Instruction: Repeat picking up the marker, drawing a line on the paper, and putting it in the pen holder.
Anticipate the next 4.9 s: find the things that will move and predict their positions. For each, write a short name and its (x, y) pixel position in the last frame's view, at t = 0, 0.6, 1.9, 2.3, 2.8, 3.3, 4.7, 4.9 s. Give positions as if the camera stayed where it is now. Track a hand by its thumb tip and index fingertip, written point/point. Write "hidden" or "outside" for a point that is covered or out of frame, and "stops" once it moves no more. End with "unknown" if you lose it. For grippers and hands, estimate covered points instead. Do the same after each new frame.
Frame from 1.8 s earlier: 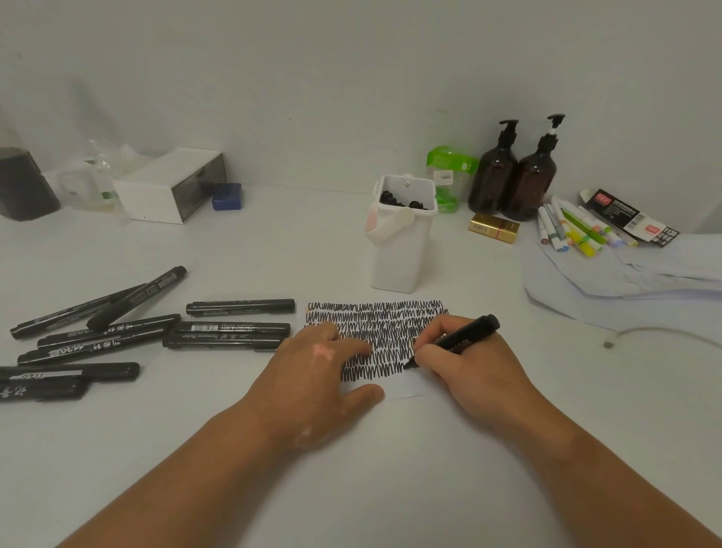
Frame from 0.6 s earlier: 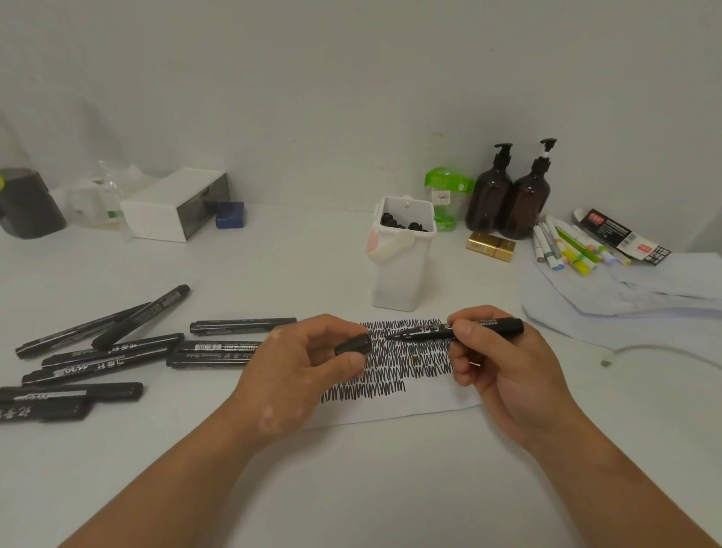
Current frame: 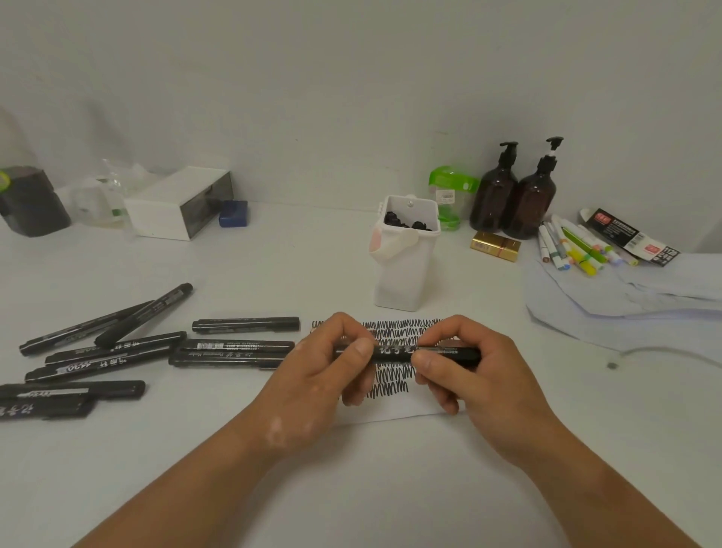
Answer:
black marker: (408, 355) (402, 350) (391, 349) (453, 330) (454, 154) (424, 213) hidden hidden
left hand: (367, 343)/(370, 355) (361, 329)/(351, 355) (378, 362)/(383, 349) (363, 359)/(364, 352) (357, 371)/(353, 358) (358, 371)/(354, 360) (322, 354)/(320, 351) (256, 351)/(261, 337)
right hand: (416, 357)/(421, 351) (408, 351)/(423, 354) (419, 349)/(414, 329) (499, 308)/(493, 314) (464, 111)/(470, 120) (423, 200)/(419, 194) (441, 353)/(441, 350) (435, 353)/(435, 353)

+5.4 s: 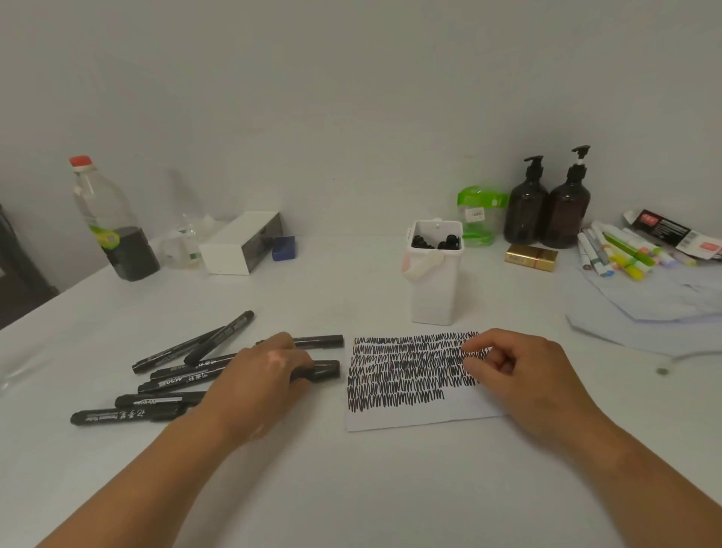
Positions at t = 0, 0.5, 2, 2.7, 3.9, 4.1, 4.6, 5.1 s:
black marker: (296, 371) (419, 339) (438, 363) (500, 343) (480, 362) (481, 361) (511, 339) (492, 334)
left hand: (308, 371)/(317, 367) (405, 342)/(408, 325) (445, 380)/(441, 389) (440, 414)/(426, 361) (432, 414)/(419, 369) (432, 414)/(419, 367) (405, 373)/(405, 337) (407, 366)/(408, 348)
right hand: (464, 363)/(465, 361) (449, 372)/(437, 350) (435, 371)/(436, 369) (497, 343)/(476, 343) (457, 378)/(459, 372) (458, 375)/(460, 373) (486, 350)/(493, 349) (493, 333)/(491, 337)

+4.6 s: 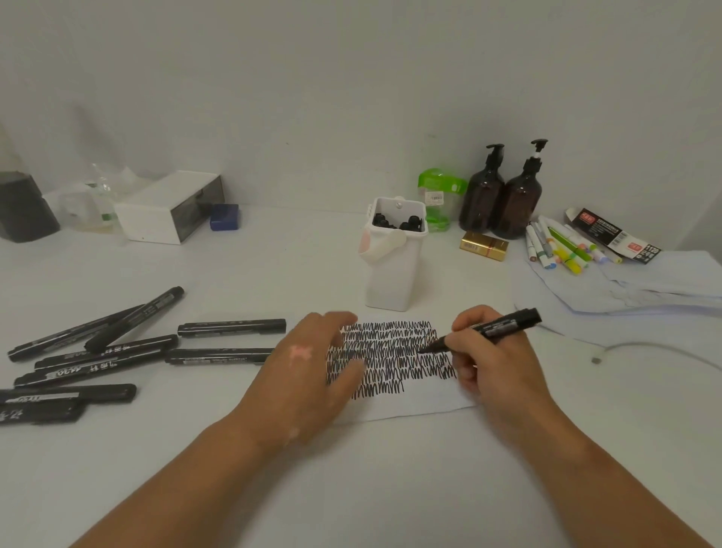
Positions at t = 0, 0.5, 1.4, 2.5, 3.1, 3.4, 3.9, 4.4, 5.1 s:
black marker: (481, 332) (463, 328) (400, 345) (376, 319) (442, 324) (477, 278) (420, 182) (413, 210) (413, 217)
left hand: (359, 364)/(362, 323) (362, 356)/(364, 337) (365, 330)/(354, 353) (378, 343)/(383, 327) (360, 357)/(360, 341) (352, 354)/(350, 338) (347, 359)/(346, 342) (347, 360)/(347, 346) (344, 352)/(344, 341)
right hand: (446, 340)/(453, 339) (456, 323)/(454, 327) (408, 347)/(415, 346) (389, 364)/(388, 362) (481, 305)/(475, 313) (520, 265)/(515, 268) (420, 153)/(422, 155) (415, 188)/(420, 177) (430, 201)/(430, 215)

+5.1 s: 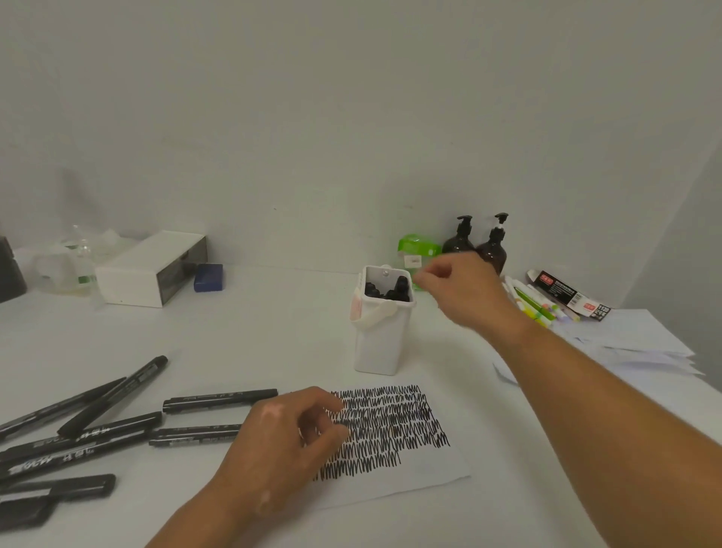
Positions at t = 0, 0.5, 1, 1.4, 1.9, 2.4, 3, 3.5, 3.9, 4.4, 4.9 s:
black marker: (199, 435) (199, 435) (215, 430) (241, 401) (391, 419) (400, 437) (408, 433) (409, 434) (461, 404) (441, 421) (437, 431)
left hand: (344, 427)/(343, 415) (345, 430)/(346, 425) (236, 436)/(249, 406) (262, 400)/(271, 396) (385, 424)/(377, 405) (397, 449)/(404, 437) (412, 445)/(403, 451) (414, 447)/(403, 464) (397, 462)/(376, 418) (379, 482)/(368, 427) (378, 482)/(365, 427)
right hand: (417, 274)/(418, 286) (417, 430)/(422, 423) (419, 426)/(425, 418) (420, 425)/(425, 415) (409, 453)/(409, 422) (407, 445)/(401, 423) (399, 437)/(397, 435) (402, 437)/(400, 435) (448, 401)/(455, 405) (419, 436)/(416, 430) (415, 449)/(409, 439)

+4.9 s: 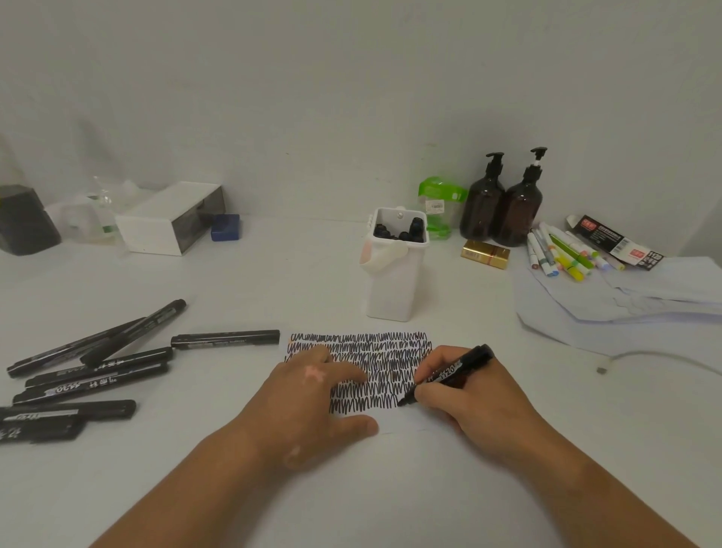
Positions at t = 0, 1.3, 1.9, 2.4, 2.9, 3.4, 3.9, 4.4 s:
black marker: (447, 375) (482, 343) (454, 340) (416, 355) (407, 361) (409, 361) (411, 360) (377, 341)
left hand: (381, 420)/(371, 369) (339, 370)/(357, 331) (354, 362)/(364, 341) (371, 366)/(381, 349) (369, 349)/(362, 369) (374, 351)/(367, 367) (375, 351)/(369, 370) (372, 360)/(367, 334)
right hand: (420, 390)/(415, 381) (448, 348)/(456, 353) (450, 334)/(454, 339) (428, 360)/(419, 348) (413, 369)/(421, 364) (416, 367)/(426, 362) (416, 364)/(426, 362) (419, 367)/(403, 347)

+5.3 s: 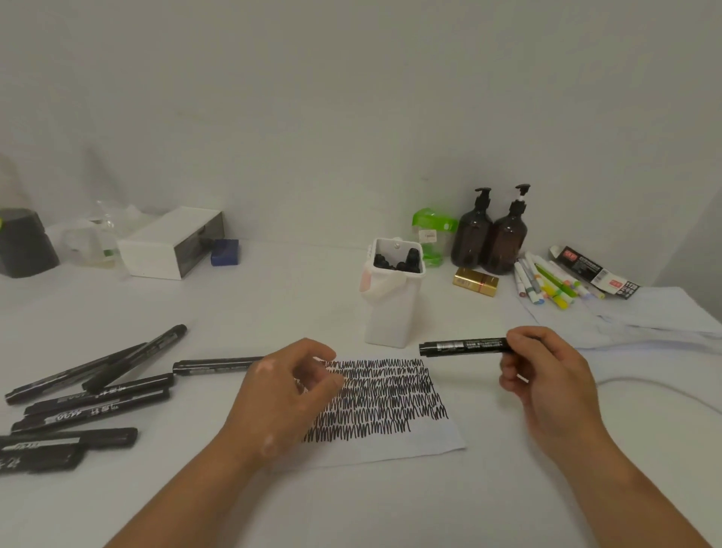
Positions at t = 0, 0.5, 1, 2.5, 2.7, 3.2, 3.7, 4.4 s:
black marker: (468, 347) (423, 211) (402, 254) hidden hidden hidden hidden hidden
black marker: (221, 366) (221, 366) (221, 366) (227, 361) (236, 351) (360, 372) (392, 397) (414, 403)
left hand: (341, 375)/(337, 364) (329, 368)/(326, 364) (329, 368)/(327, 364) (237, 367)/(257, 347) (249, 346)/(260, 335) (353, 374)/(353, 353) (376, 408)/(385, 407) (405, 419)/(388, 426)
right hand: (507, 337)/(503, 338) (426, 184)/(428, 183) (406, 234)/(410, 222) (422, 384)/(429, 381) (426, 381)/(431, 378) (405, 409)/(401, 381) (398, 403)/(398, 387) (393, 407)/(395, 410)

